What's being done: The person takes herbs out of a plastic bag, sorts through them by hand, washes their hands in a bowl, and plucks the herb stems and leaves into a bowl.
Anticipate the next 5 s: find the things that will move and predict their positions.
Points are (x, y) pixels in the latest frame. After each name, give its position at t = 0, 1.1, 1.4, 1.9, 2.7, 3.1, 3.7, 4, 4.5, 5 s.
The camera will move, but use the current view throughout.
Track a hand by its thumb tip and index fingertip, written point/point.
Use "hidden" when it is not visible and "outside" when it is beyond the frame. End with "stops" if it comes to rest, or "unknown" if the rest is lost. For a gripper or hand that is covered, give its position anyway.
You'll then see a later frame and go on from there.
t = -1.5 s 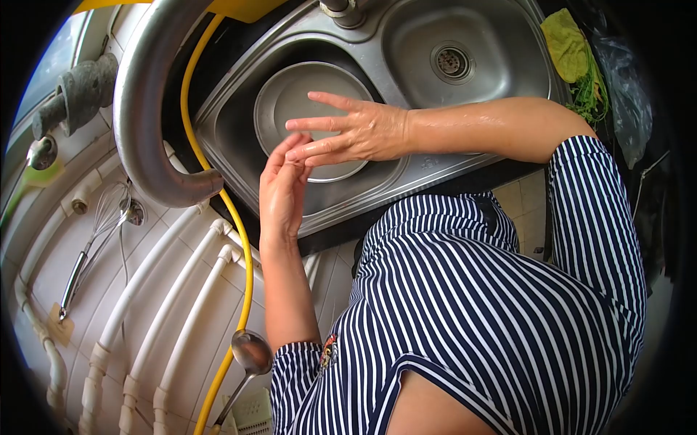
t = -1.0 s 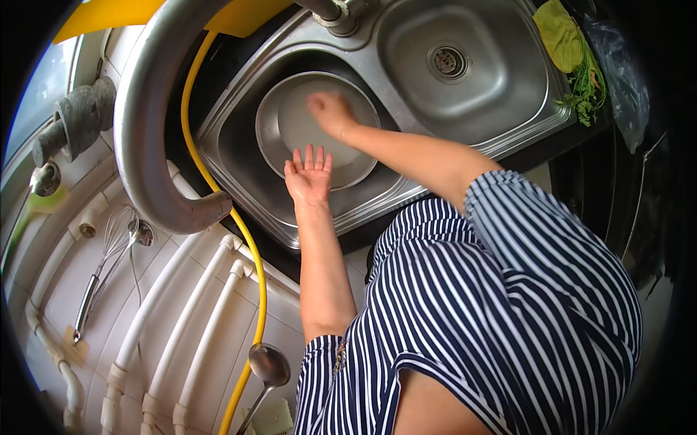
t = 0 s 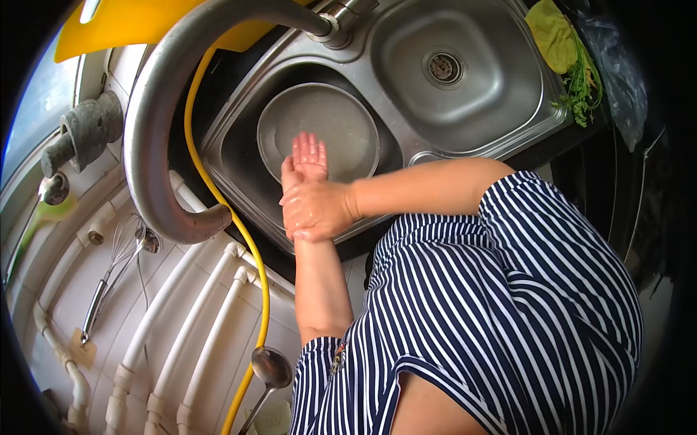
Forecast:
round stainless steel bowl: (318, 138) (318, 138) (318, 138) (318, 138) (318, 138) (318, 138) (320, 138) (320, 136) (269, 161) (282, 170)
left hand: (285, 154)/(296, 134) (308, 156)/(296, 137) (316, 179)/(299, 147) (335, 181)/(309, 148) (299, 194)/(274, 189) (311, 185)/(290, 182) (311, 184)/(316, 185) (316, 184)/(322, 187) (284, 227)/(247, 215) (283, 230)/(262, 221)
right hand: (299, 234)/(292, 231) (280, 121)/(286, 142) (282, 149)/(278, 159) (296, 122)/(279, 161) (306, 193)/(300, 185) (316, 182)/(313, 177) (315, 163)/(297, 145) (334, 120)/(314, 106) (450, 97)/(438, 79) (507, 128)/(502, 118)

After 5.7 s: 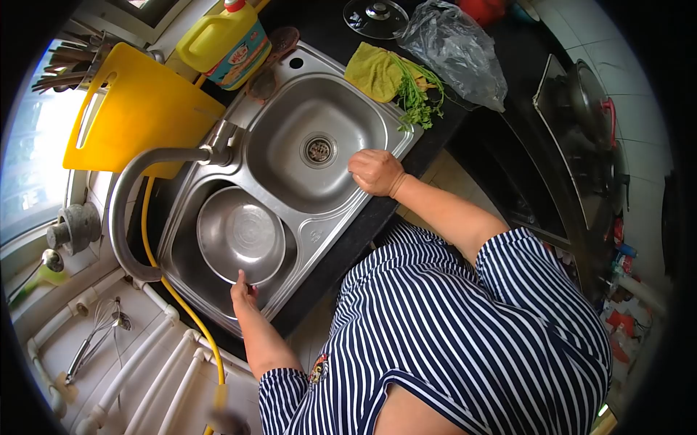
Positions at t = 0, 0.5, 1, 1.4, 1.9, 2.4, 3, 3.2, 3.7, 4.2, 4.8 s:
cilantro sprig with root: (415, 96) (409, 101) (350, 120) (212, 279) (224, 293) (235, 269) (260, 215) (262, 214) (256, 213) (240, 213) (248, 261)
left hand: (239, 268)/(243, 273) (236, 283)/(220, 286) (245, 258)/(236, 250) (215, 289)/(204, 276) (195, 296)/(189, 288) (199, 280)/(196, 274) (196, 274)/(195, 268) (198, 275)/(198, 268) (199, 269)/(200, 264) (198, 270)/(197, 269) (195, 265)/(198, 259)
right hand: (357, 171)/(356, 170) (397, 55)/(403, 53) (346, 74)/(349, 69) (211, 284)/(211, 276) (196, 291)/(195, 282) (205, 277)/(201, 269) (208, 273)/(199, 266) (210, 273)/(202, 265) (209, 271)/(206, 265) (209, 267)/(200, 261) (202, 260)/(199, 257)

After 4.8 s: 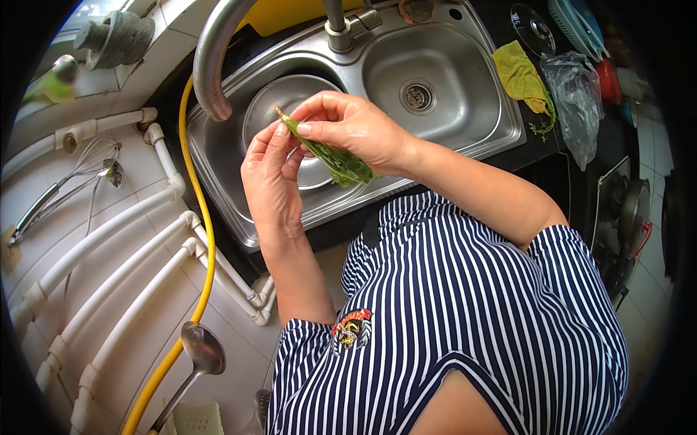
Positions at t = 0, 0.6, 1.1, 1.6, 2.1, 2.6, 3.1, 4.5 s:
cilantro sprig with root: (333, 159) (320, 152) (312, 137) (347, 177) (330, 165) (332, 171) (351, 182) (365, 138)
left hand: (280, 127)/(284, 123) (284, 134)/(288, 133) (284, 134)/(287, 133) (278, 133)/(282, 128) (290, 127)/(291, 119) (291, 130)/(288, 125) (290, 132)/(288, 130) (259, 126)/(255, 122)
right hand: (301, 124)/(291, 120) (304, 143)/(296, 130) (309, 139)/(300, 126) (311, 122)/(299, 123) (308, 134)/(306, 126) (316, 131)/(310, 121) (310, 131)/(305, 134) (374, 66)/(364, 69)

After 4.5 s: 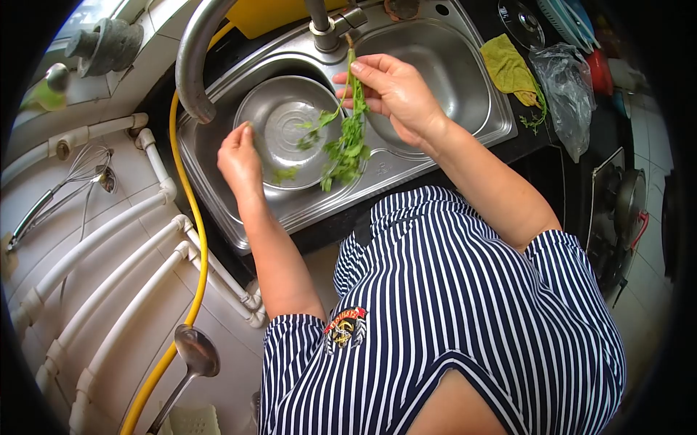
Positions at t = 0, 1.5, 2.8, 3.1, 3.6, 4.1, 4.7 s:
cilantro sprig with root: (350, 136) (327, 171) (357, 161) (363, 163) (355, 141) (338, 151) (309, 129)
left hand: (246, 128)/(243, 125) (292, 117)/(287, 110) (290, 125)/(288, 120) (263, 127)/(263, 121) (266, 128)/(258, 121) (293, 120)/(296, 113) (293, 122)/(298, 121)
right hand: (356, 63)/(347, 67) (304, 124)/(302, 113) (305, 123)/(299, 126) (306, 130)/(306, 136) (318, 101)/(308, 111) (306, 130)/(305, 124) (312, 127)/(313, 125)

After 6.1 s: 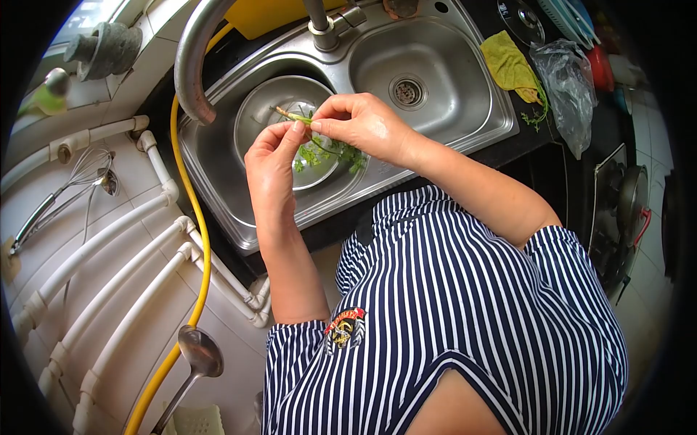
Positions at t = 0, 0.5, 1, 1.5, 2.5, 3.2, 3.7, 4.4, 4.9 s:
cilantro sprig with root: (335, 148) (339, 134) (311, 122) (342, 148) (314, 115) (325, 158) (325, 154) (328, 138) (315, 137)
left hand: (299, 124)/(303, 122) (285, 128)/(281, 123) (291, 117)/(294, 112) (303, 120)/(297, 108) (282, 121)/(275, 114) (326, 130)/(308, 113) (324, 139)/(311, 120) (282, 129)/(287, 123) (316, 140)/(316, 128)
right hand: (317, 125)/(317, 126) (326, 120)/(325, 120) (322, 128)/(314, 113) (318, 125)/(310, 118) (325, 121)/(320, 117) (316, 118)/(317, 116) (321, 120)/(327, 125) (324, 113)/(323, 114) (326, 113)/(323, 117)

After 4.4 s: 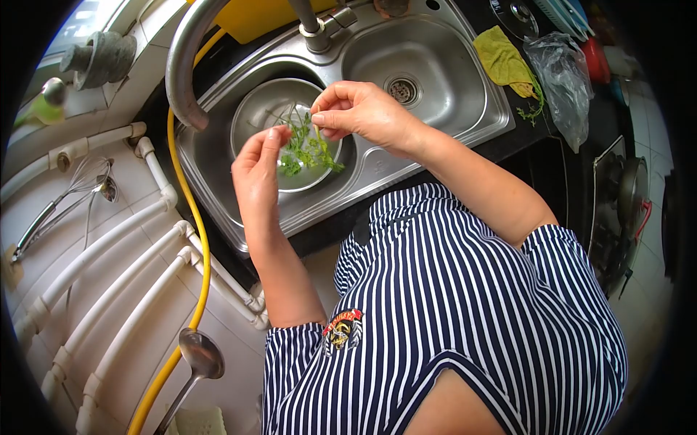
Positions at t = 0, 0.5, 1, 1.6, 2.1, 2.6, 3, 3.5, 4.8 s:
cilantro sprig with root: (320, 139) (307, 139) (310, 153) (305, 152) (304, 157) (299, 154) (309, 141) (314, 138) (304, 152)
left hand: (275, 132)/(280, 126) (308, 142)/(308, 130) (309, 135)/(310, 131) (306, 139)/(306, 135) (304, 140)/(306, 131) (302, 139)/(309, 131) (307, 136)/(312, 130) (312, 136)/(312, 132) (304, 132)/(313, 130)
right hand: (316, 115)/(314, 116) (317, 114)/(315, 118) (316, 121)/(317, 128) (314, 120)/(323, 136) (319, 114)/(324, 129) (327, 97)/(319, 119) (318, 120)/(314, 126) (316, 128)/(320, 129) (313, 119)/(310, 127)

